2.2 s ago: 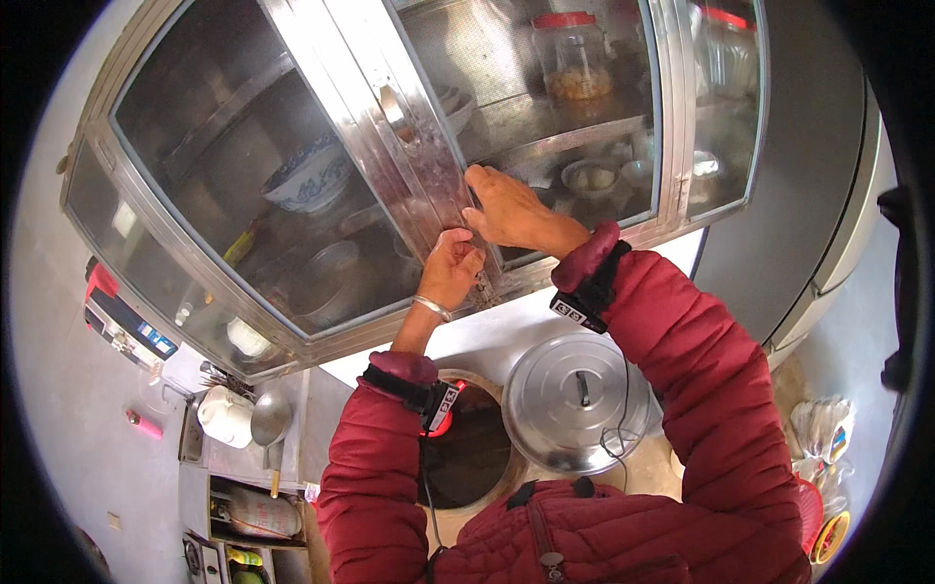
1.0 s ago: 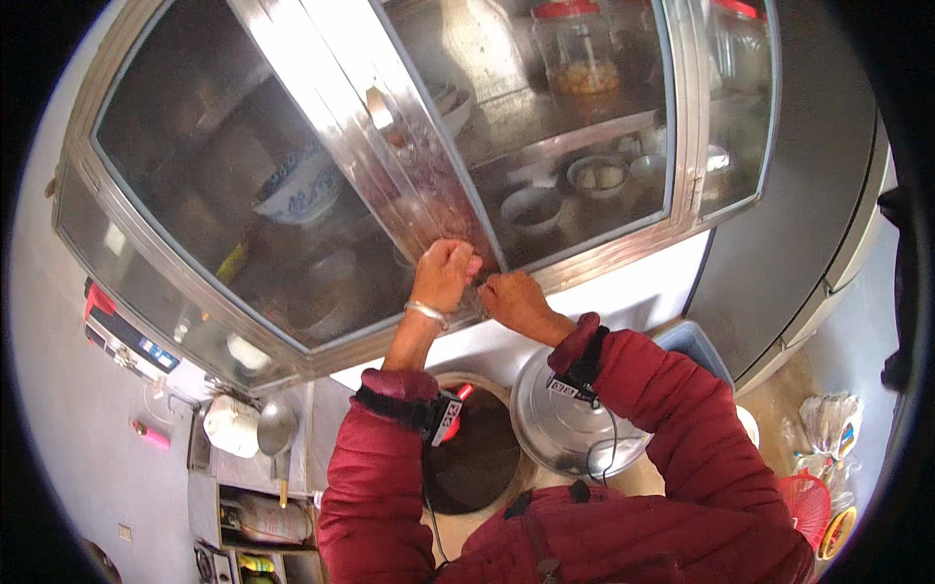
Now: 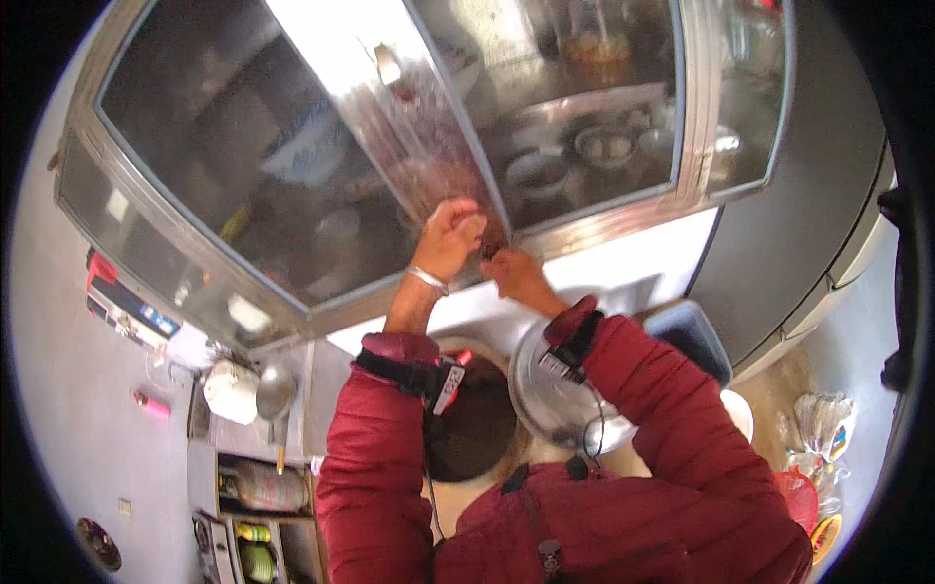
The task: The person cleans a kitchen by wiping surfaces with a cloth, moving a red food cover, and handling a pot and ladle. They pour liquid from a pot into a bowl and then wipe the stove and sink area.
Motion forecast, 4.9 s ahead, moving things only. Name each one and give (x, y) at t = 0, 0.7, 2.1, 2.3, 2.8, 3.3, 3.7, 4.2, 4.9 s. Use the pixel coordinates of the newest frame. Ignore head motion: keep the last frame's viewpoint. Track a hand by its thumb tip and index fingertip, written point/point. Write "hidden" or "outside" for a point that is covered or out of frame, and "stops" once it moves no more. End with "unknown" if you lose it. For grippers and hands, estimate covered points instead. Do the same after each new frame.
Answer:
left hand: (477, 213)/(476, 207) (363, 513)/(366, 509) outside outside outside unknown
right hand: (482, 270)/(492, 274) (621, 408)/(624, 415) (276, 560)/(280, 558) outside outside outside outside outside outside

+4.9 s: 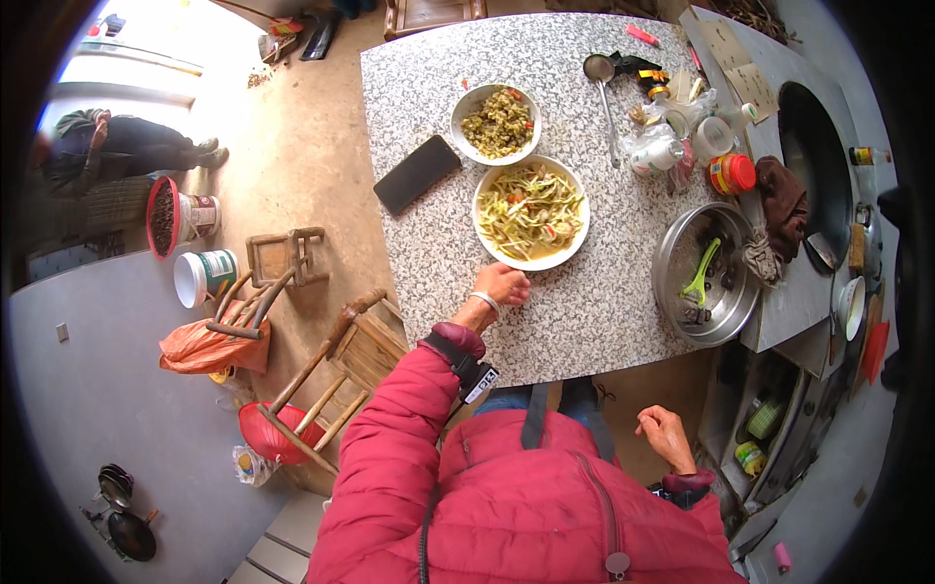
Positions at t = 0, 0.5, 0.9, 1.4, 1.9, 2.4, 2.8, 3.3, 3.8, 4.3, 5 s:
dark smartphone: (416, 175) (426, 171) (417, 175) (415, 213) (473, 356) (504, 409) (417, 442) (340, 463) (342, 448) (332, 448) (349, 425)
brown cloth: (782, 206) (782, 206) (782, 206) (781, 202) (783, 200) (817, 396) (642, 329) (634, 241) (621, 293) (496, 346) (426, 113)
left hand: (521, 275)/(523, 274) (411, 211)/(390, 160) (404, 210)/(388, 160) (411, 236)/(414, 229) (452, 390)/(464, 336) (484, 438)/(490, 378) (412, 465)/(423, 411) (346, 482)/(353, 443) (347, 471)/(360, 432) (341, 470)/(354, 431) (363, 458)/(374, 418)
right hand: (645, 417)/(641, 419) (644, 417)/(639, 421) (658, 411)/(656, 410) (785, 227)/(807, 219) (803, 198)/(803, 193) (838, 394)/(833, 364) (666, 346)/(674, 322) (604, 231)/(644, 212) (596, 296)/(618, 274) (473, 372)/(470, 344) (397, 123)/(409, 102)

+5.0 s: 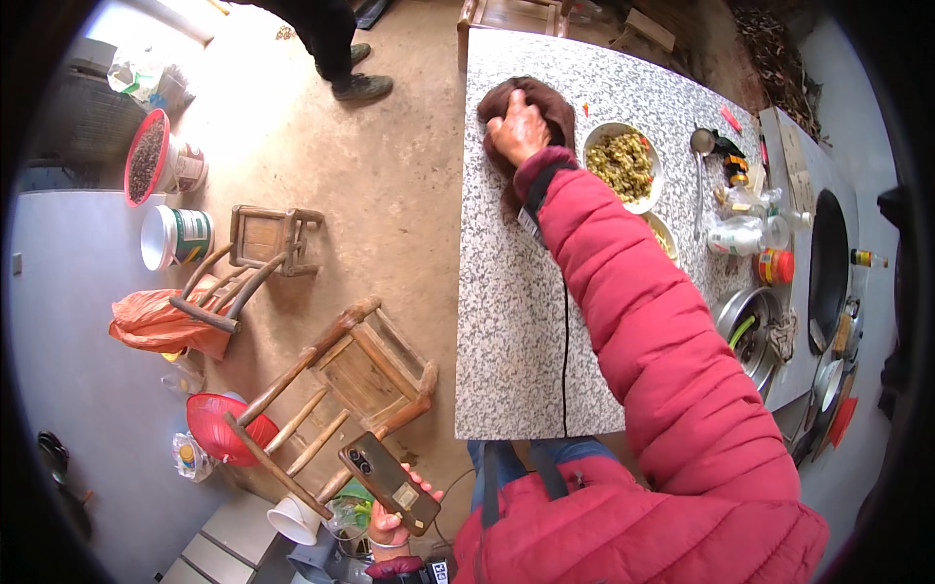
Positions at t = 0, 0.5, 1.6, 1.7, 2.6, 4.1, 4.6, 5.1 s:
dark smartphone: (390, 483) (388, 456) (389, 575) (401, 583) (648, 420) (653, 353) (662, 368) (662, 368)
brown cloth: (526, 121) (574, 71) (574, 415) (611, 415) (753, 471) (794, 379) (790, 387) (790, 387)
left hand: (398, 518)/(404, 467) (400, 502)/(409, 453) (371, 551)/(381, 497) (376, 554)/(385, 501) (602, 412)/(601, 405) (602, 367)/(595, 336) (610, 408)/(587, 387) (596, 473)/(579, 461)
right hand: (494, 120)/(513, 102) (564, 54)/(581, 35) (589, 432)/(584, 419) (621, 435)/(624, 420) (753, 480)/(758, 460) (790, 385)/(797, 370) (801, 404)/(800, 401) (775, 425)/(772, 421)

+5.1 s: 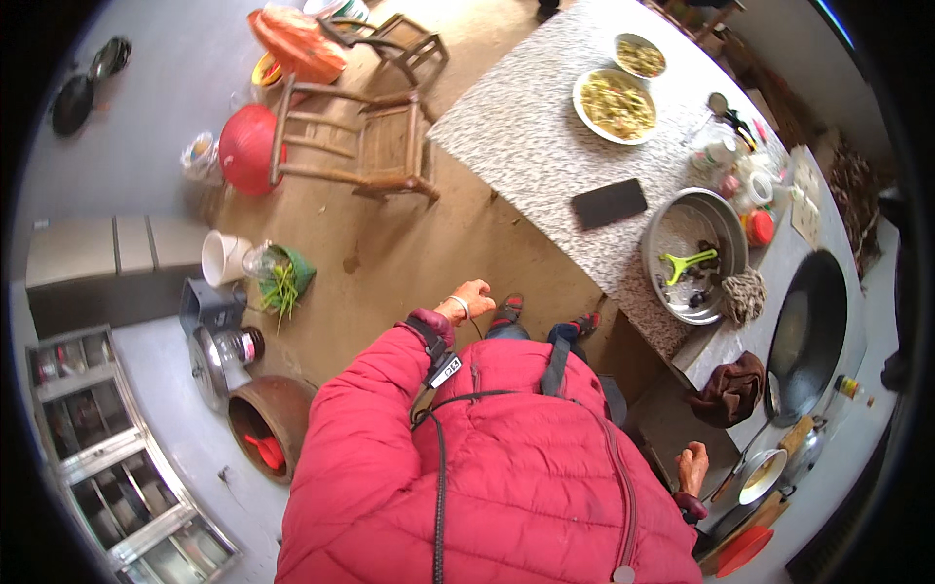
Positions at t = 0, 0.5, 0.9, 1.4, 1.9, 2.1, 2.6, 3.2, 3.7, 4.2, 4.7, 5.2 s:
left hand: (491, 304)/(485, 287) (419, 341)/(419, 329) (441, 397)/(442, 389) (432, 437)/(435, 434) (415, 448)/(419, 448) (393, 442)/(396, 441) (387, 448)/(390, 447) (372, 414)/(371, 414) (329, 375)/(327, 376) (249, 334)/(252, 334) (224, 269)/(227, 269) (223, 218)/(225, 219)
right hand: (689, 451)/(688, 446) (684, 401)/(682, 399) (666, 391)/(665, 389) (660, 387)/(658, 384) (605, 360)/(607, 357) (582, 350)/(582, 348) (510, 306)/(516, 307) (376, 195)/(379, 194) (374, 188)/(381, 189) (330, 218)/(336, 218) (312, 173)/(323, 172) (321, 153)/(338, 152)

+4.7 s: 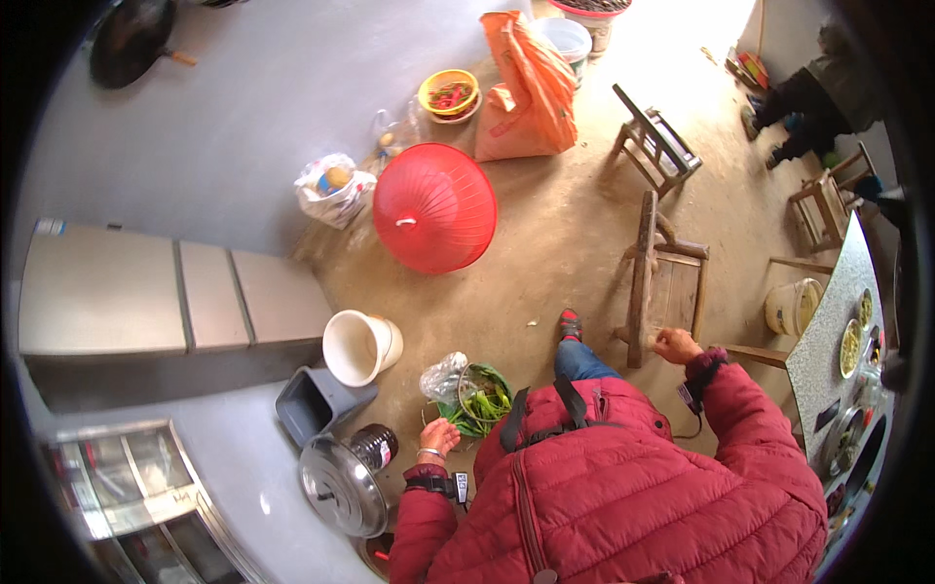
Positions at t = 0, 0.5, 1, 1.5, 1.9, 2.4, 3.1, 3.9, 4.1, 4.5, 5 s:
red mesh food cover: (434, 207) (434, 207) (434, 207) (434, 207) (432, 214) (417, 214) (368, 123) (725, 179) (786, 233) (823, 293) (847, 304)
left hand: (446, 420)/(445, 417) (433, 335)/(432, 335) (399, 261)/(400, 262) (405, 236)/(404, 246) (398, 242)/(402, 242) (374, 216)/(376, 220) (273, 142)/(285, 137) (711, 87)/(719, 95) (800, 157)/(801, 160) (854, 232)/(851, 232) (876, 262)/(876, 261)
right hand: (656, 348)/(659, 345) (641, 308)/(653, 310) (648, 252)/(651, 259) (545, 183)/(553, 188) (522, 184)/(528, 191) (523, 182)/(540, 189) (649, 374)/(648, 374) (547, 496)/(542, 495) (549, 496)/(543, 495) (624, 536)/(621, 533) (540, 493)/(536, 495)

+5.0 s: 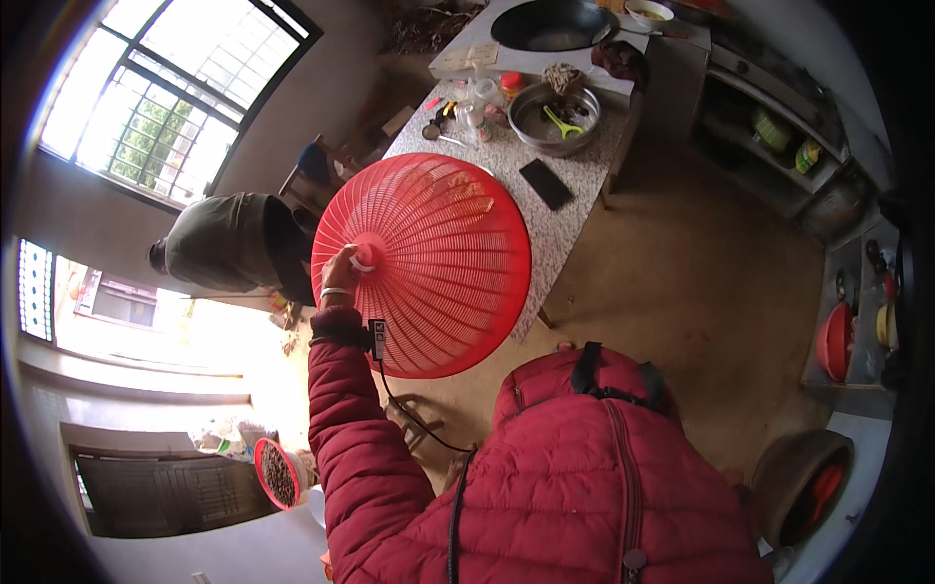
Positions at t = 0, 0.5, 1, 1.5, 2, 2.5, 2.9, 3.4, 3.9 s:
red mesh food cover: (421, 264) (422, 231) (436, 216) (445, 197) stops
left hand: (352, 251)/(352, 247) (373, 220)/(376, 208) (399, 203)/(397, 183) (391, 190)/(387, 188) (385, 248)/(391, 246) (532, 239)/(532, 242) (614, 176)/(614, 177) (642, 118)/(641, 119) (632, 144)/(637, 147)
right hand: (716, 476)/(718, 476) (664, 490)/(666, 485) (652, 505)/(651, 508) (648, 496)/(645, 501) (697, 460)/(700, 460) (732, 444)/(732, 448) (727, 444)/(719, 446) (752, 374)/(747, 379) (861, 392)/(858, 395)

